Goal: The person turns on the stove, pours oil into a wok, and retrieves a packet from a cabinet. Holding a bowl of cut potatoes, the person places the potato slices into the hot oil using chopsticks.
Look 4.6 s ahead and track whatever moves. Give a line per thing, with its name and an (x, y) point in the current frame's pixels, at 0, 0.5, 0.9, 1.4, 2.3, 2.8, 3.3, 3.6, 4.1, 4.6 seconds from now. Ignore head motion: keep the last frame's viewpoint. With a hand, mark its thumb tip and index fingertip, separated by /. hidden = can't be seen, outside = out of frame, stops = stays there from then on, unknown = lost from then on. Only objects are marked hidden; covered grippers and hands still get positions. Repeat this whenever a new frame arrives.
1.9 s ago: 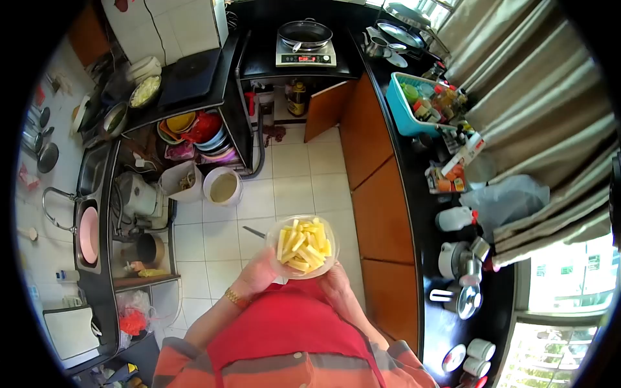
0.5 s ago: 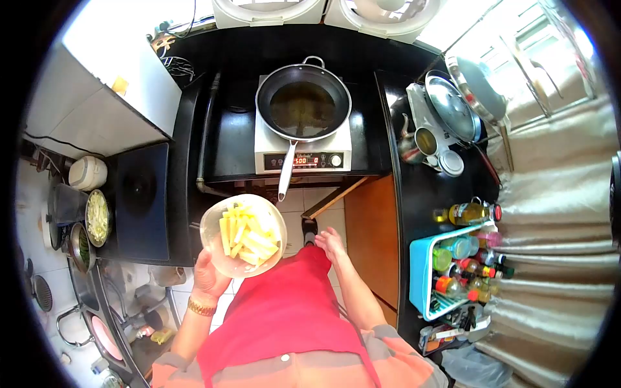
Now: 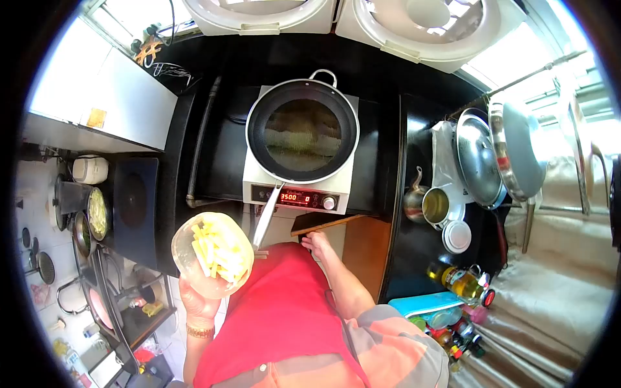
clear plastic bowl of potato strips: (213, 254) (214, 247) (208, 242) (205, 233) (193, 265) (202, 264) (203, 262) (210, 257) (206, 260) (208, 263)
pair of long dark chopsticks: (258, 254) (261, 246) (256, 248) (248, 256) (236, 269) (245, 272) (246, 273) (251, 271) (253, 270) (254, 265)
brown wooden cabinet door: (328, 225) (315, 214) hidden hidden hidden hidden hidden hidden hidden hidden
left hand: (182, 278)/(202, 244) (183, 270)/(205, 238) (174, 263)/(206, 230) (168, 251)/(199, 221) (163, 289)/(186, 255) (169, 286)/(195, 254) (168, 285)/(196, 249) stops
right hand: (307, 234)/(307, 228) (314, 226)/(322, 211) (320, 233)/(330, 217) (307, 263)/(307, 257) (266, 210)/(262, 215) (268, 211)/(260, 214) (269, 228)/(275, 219) (246, 266)/(244, 243) (243, 271)/(236, 253) (238, 259)/(231, 239)

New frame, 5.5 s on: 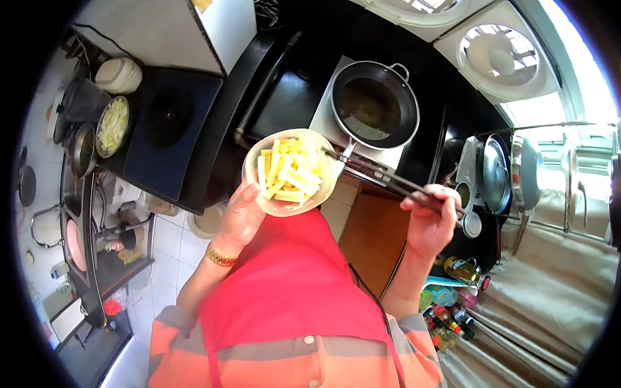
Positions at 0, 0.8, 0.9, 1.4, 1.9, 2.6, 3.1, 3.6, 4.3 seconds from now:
clear plastic bowl of potato strips: (290, 172) (264, 179) (263, 179) (282, 169) (309, 166) (310, 162) (305, 167) (309, 163) (316, 163)
pair of long dark chopsticks: (393, 181) (283, 191) (283, 190) (324, 179) (345, 171) (396, 162) (414, 128) (437, 149) (402, 178)
potato strip: hidden hidden hidden hidden hidden (335, 141) (382, 121) stops
left hand: (254, 186)/(268, 164) (235, 186)/(251, 162) (234, 187)/(250, 163) (254, 180)/(265, 153) (283, 177)/(287, 152) (282, 172)/(289, 155) (275, 178)/(282, 165) (279, 175)/(284, 162) (291, 174)/(292, 156)
right hand: (451, 203)/(439, 195) (289, 192)/(286, 186) (284, 193)/(283, 187) (335, 184)/(335, 179) (357, 173)/(352, 172) (439, 163)/(425, 161) (428, 122)/(421, 125) (478, 155)/(463, 151) (403, 182)/(401, 178)

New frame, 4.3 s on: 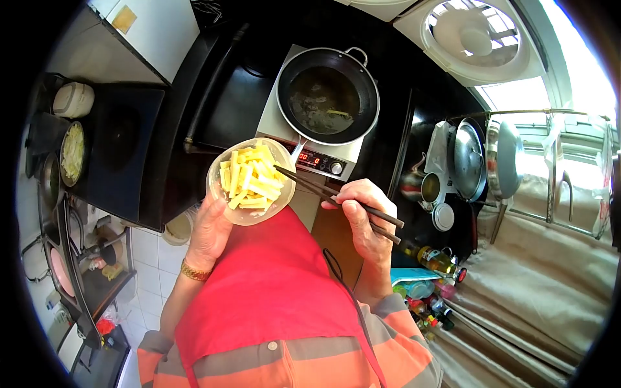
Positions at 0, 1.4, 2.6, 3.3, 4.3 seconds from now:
pair of long dark chopsticks: (339, 199) (309, 203) (325, 174) (328, 174) (378, 119)
potato strip: hidden hidden hidden (266, 154) (331, 96)
right hand: (339, 203)/(338, 198) (312, 207)/(309, 203) (365, 166)/(348, 167) (369, 166)/(351, 169) (405, 119)/(395, 117)

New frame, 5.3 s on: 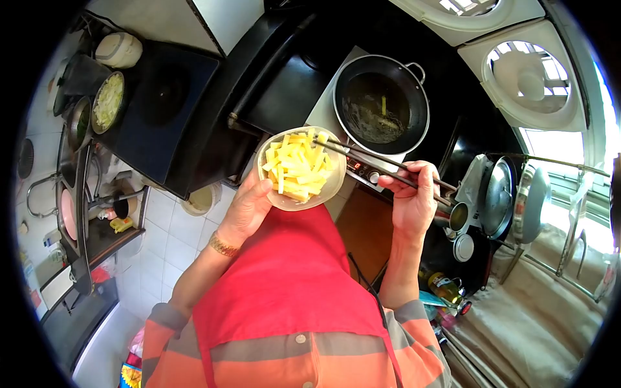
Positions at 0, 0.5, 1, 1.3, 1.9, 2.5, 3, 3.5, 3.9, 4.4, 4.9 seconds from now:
clear plastic bowl of potato strips: (301, 168) (296, 163) (298, 156) (304, 158) (306, 164) (309, 161) (305, 160) (309, 160) (312, 162) (310, 161) (306, 159)
pair of long dark chopsticks: (384, 169) (414, 131) (414, 160) (375, 172) (364, 177) (382, 166) (413, 142) (410, 170) (391, 177) (403, 166) (417, 150)
potato strip: (321, 140) (380, 111) (374, 103) stops
potato strip: hidden hidden hidden hidden hidden (319, 140) (385, 120) (378, 117) stops
potato strip: hidden hidden hidden hidden hidden hidden hidden hidden hidden (338, 133) (383, 128)
left hand: (269, 181)/(277, 152) (266, 177)/(273, 153) (268, 170)/(273, 147) (273, 171)/(279, 144) (276, 177)/(282, 149) (278, 172)/(287, 149) (274, 172)/(282, 152) (280, 172)/(283, 149) (284, 175)/(286, 146) (284, 174)/(288, 148) (279, 171)/(283, 149)
right hand: (430, 169)/(412, 168) (427, 123)/(420, 123) (449, 158)/(434, 157) (406, 169)/(392, 170) (389, 175)/(376, 173) (420, 162)/(402, 163) (424, 138)/(417, 137) (445, 177)/(432, 173) (418, 178)/(406, 176) (441, 169)/(427, 166) (427, 148)/(422, 146)

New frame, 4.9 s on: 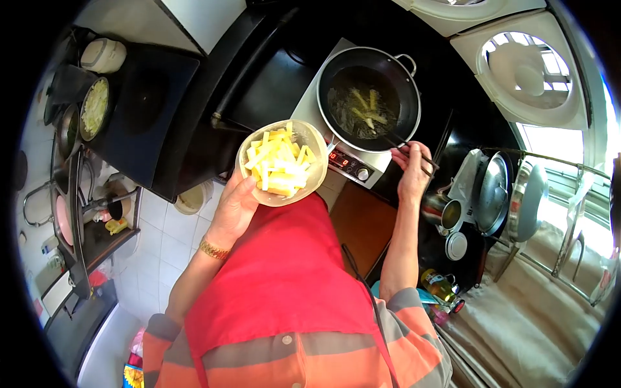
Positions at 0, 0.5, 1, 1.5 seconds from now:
pair of long dark chopsticks: (405, 147) (378, 190) (381, 175) (412, 149)
potato strip: hidden (316, 154) (318, 157) (379, 123)
right hand: (415, 145)/(410, 143) (406, 188)/(392, 186) (424, 171)/(406, 170) (423, 144)/(417, 141)

